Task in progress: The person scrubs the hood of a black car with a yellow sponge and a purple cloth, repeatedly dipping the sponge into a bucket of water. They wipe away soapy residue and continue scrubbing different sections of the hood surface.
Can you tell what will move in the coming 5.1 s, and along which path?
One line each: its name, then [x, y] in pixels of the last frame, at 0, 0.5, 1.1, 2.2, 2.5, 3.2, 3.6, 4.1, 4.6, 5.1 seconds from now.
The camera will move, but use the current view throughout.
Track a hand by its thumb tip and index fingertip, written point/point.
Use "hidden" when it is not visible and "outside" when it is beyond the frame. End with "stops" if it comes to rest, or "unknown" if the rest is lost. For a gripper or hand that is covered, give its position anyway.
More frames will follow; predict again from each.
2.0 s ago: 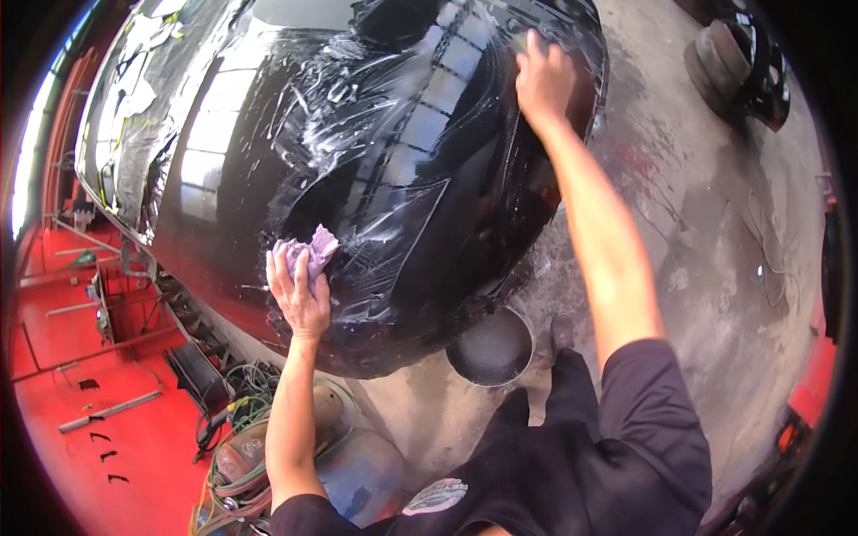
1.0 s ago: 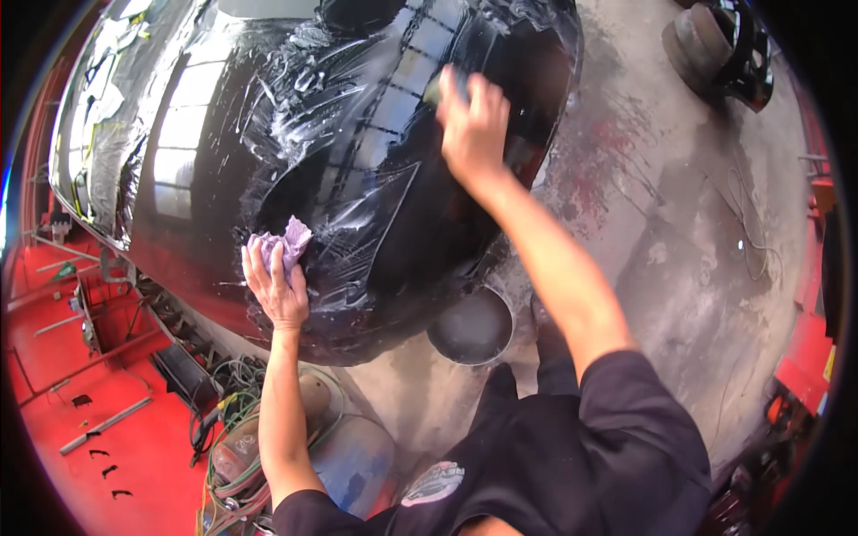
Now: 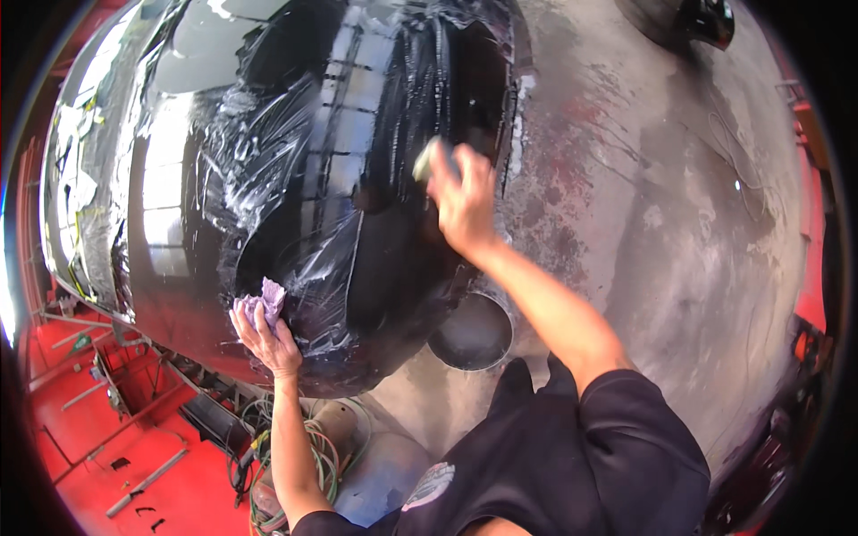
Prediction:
yellow and gray sanding sponge: [433, 161] [443, 179] [502, 71] hidden hidden [420, 303] [423, 309] [384, 319] [358, 333] [345, 350]
left hand: [277, 322]/[257, 303] [273, 324]/[255, 303] [273, 320]/[254, 300] [272, 306]/[252, 289] [272, 303]/[253, 288] [278, 301]/[260, 286] [276, 307]/[258, 293] [266, 307]/[250, 295] [266, 311]/[249, 298] [264, 316]/[248, 305]
right hand: [433, 166]/[435, 128] [441, 177]/[442, 141] [494, 96]/[508, 67] [470, 205]/[482, 178] [458, 218]/[462, 196] [422, 309]/[396, 306] [424, 312]/[396, 310] [395, 322]/[369, 322] [383, 336]/[357, 342] [371, 352]/[346, 361]

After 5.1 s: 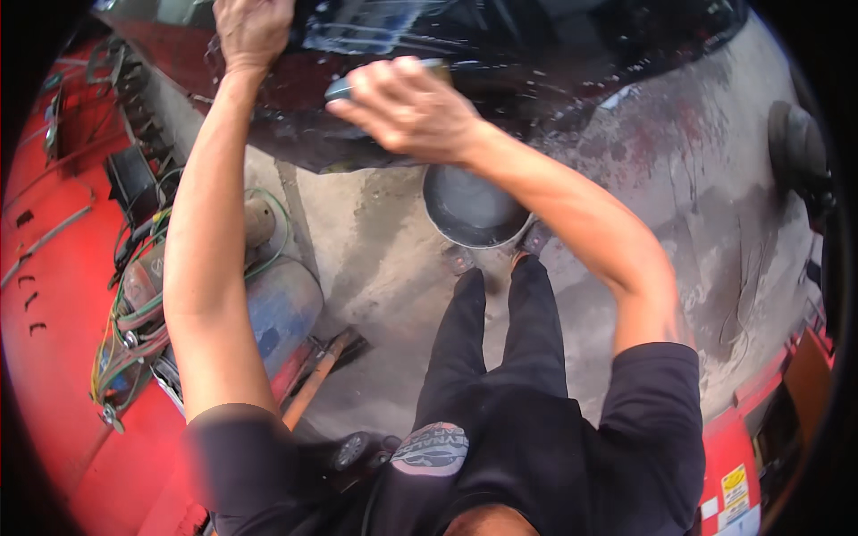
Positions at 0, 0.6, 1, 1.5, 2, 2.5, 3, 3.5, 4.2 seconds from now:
yellow and gray sanding sponge: [362, 84] [474, 102] [597, 113] [532, 114] [531, 102] [435, 64] [507, 89] [590, 134] [346, 59]
right hand: [393, 113]/[353, 99] [481, 131]/[447, 110] [589, 107]/[619, 99] [521, 102]/[576, 128] [508, 92]/[560, 122] [404, 66]/[464, 93] [471, 88]/[520, 121] [557, 113]/[585, 143] [335, 55]/[396, 74]

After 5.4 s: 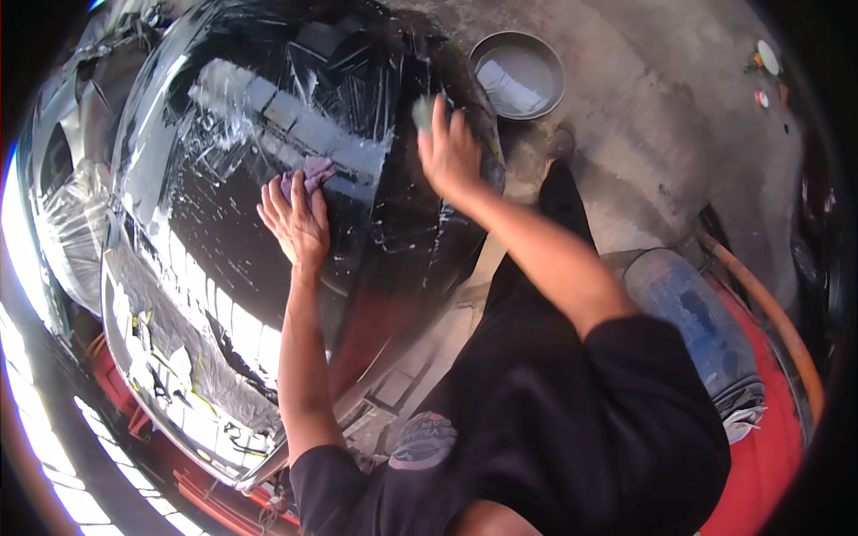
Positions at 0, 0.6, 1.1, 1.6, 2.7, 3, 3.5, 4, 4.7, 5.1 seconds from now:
yellow and gray sanding sponge: [426, 114] [402, 139] [407, 65] [419, 12] [409, 82] [400, 25] [400, 64] [404, 75] [412, 25] [410, 12]
purple cloth: [308, 177] [307, 180] [308, 182] [311, 179] [307, 195] [309, 189] [307, 192] [307, 195] [310, 185] [310, 186]
left hand: [318, 191]/[299, 169] [316, 193]/[297, 171] [318, 195]/[299, 171] [316, 197]/[300, 172] [312, 209]/[295, 185] [315, 206]/[299, 179] [313, 206]/[296, 181] [314, 211]/[297, 185] [314, 200]/[297, 176] [313, 203]/[296, 178]
right hand: [419, 131]/[440, 95] [407, 151]/[414, 108] [412, 87]/[422, 52] [414, 38]/[427, 13] [410, 92]/[409, 56] [406, 46]/[409, 18] [407, 72]/[406, 38] [408, 82]/[405, 43] [413, 44]/[424, 18] [408, 39]/[419, 15]

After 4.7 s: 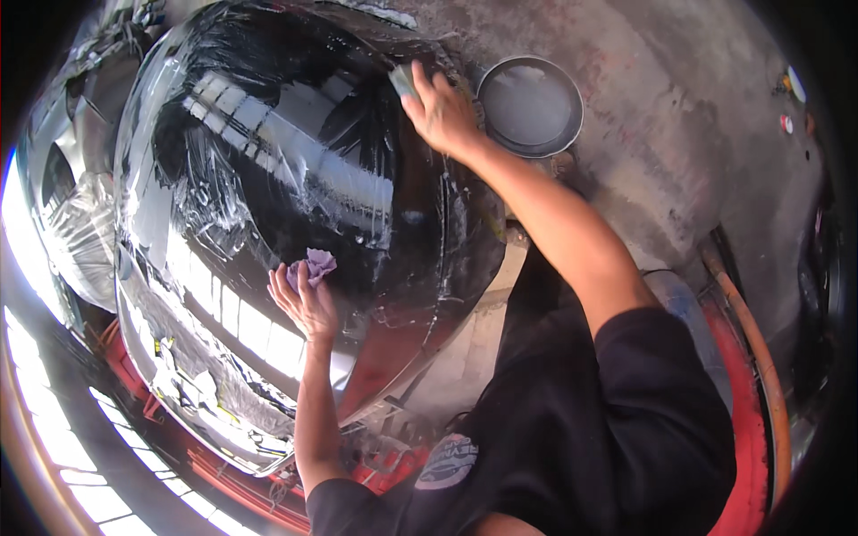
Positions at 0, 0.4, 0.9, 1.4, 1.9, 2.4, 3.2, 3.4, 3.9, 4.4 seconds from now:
yellow and gray sanding sponge: [404, 82] [400, 62] [401, 129] [395, 223] [398, 263] [408, 286] [415, 261] [425, 208] [437, 153] [422, 143]
purple cloth: [312, 267] [313, 267] [311, 270] [308, 258] [306, 260] [307, 258] [309, 254] [310, 253] stops
right hand: [405, 108]/[417, 71] [400, 98]/[412, 63] [401, 153]/[414, 110] [393, 240]/[405, 200] [399, 271]/[412, 236] [408, 293]/[418, 262] [413, 270]/[434, 237] [417, 235]/[440, 200] [422, 184]/[448, 149] [413, 174]/[438, 139]

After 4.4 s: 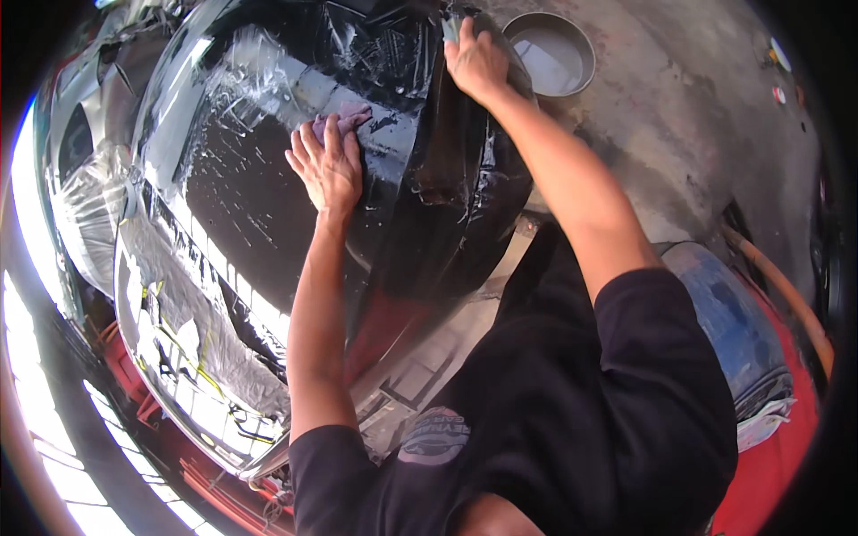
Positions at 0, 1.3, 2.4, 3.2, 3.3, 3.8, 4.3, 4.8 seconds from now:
yellow and gray sanding sponge: [453, 29] [441, 24] [410, 135] [434, 22] [414, 89] [395, 155] [413, 95] [416, 27]
purple cloth: [342, 123] [342, 121] [330, 133] [341, 122] [331, 134] [333, 133] [333, 136] [331, 146]
left hand: [349, 137]/[330, 116] [346, 138]/[328, 116] [339, 142]/[320, 122] [346, 140]/[328, 119] [340, 146]/[322, 125] [339, 148]/[320, 128] [339, 154]/[321, 131] [338, 160]/[322, 136]
right hand: [445, 55]/[466, 30] [428, 55]/[445, 24] [412, 149]/[421, 105] [428, 48]/[444, 16] [417, 113]/[427, 72] [409, 158]/[400, 113] [419, 100]/[416, 59] [425, 30]/[426, 5]

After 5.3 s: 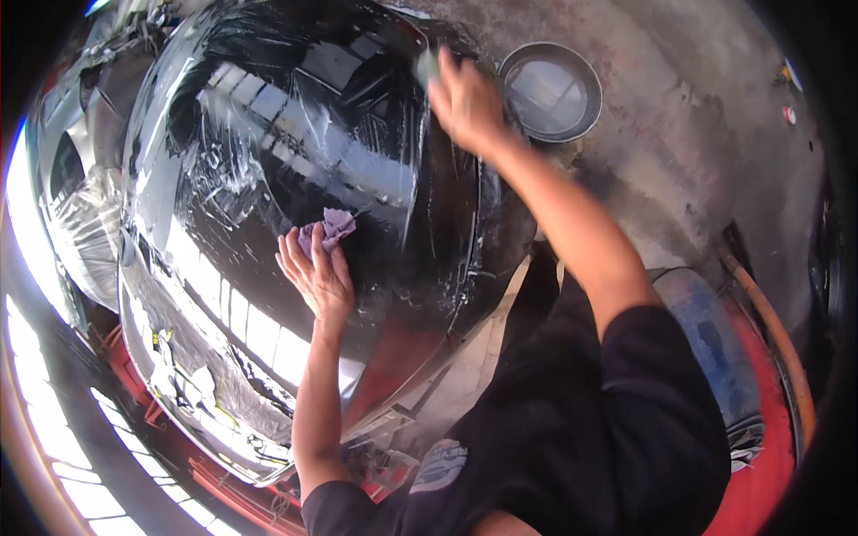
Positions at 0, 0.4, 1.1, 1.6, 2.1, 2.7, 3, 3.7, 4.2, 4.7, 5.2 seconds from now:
yellow and gray sanding sponge: [429, 70] [431, 109] [432, 95] [434, 104] [449, 87] [453, 144] [467, 127] [441, 255] [443, 240] [438, 202] [441, 141]
right hand: [436, 94]/[448, 57] [436, 127]/[444, 85] [433, 107]/[434, 64] [440, 122]/[451, 77] [440, 121]/[463, 84] [447, 167]/[473, 128] [454, 159]/[483, 123] [439, 266]/[460, 225] [444, 250]/[463, 207] [438, 222]/[461, 177] [440, 173]/[462, 130]

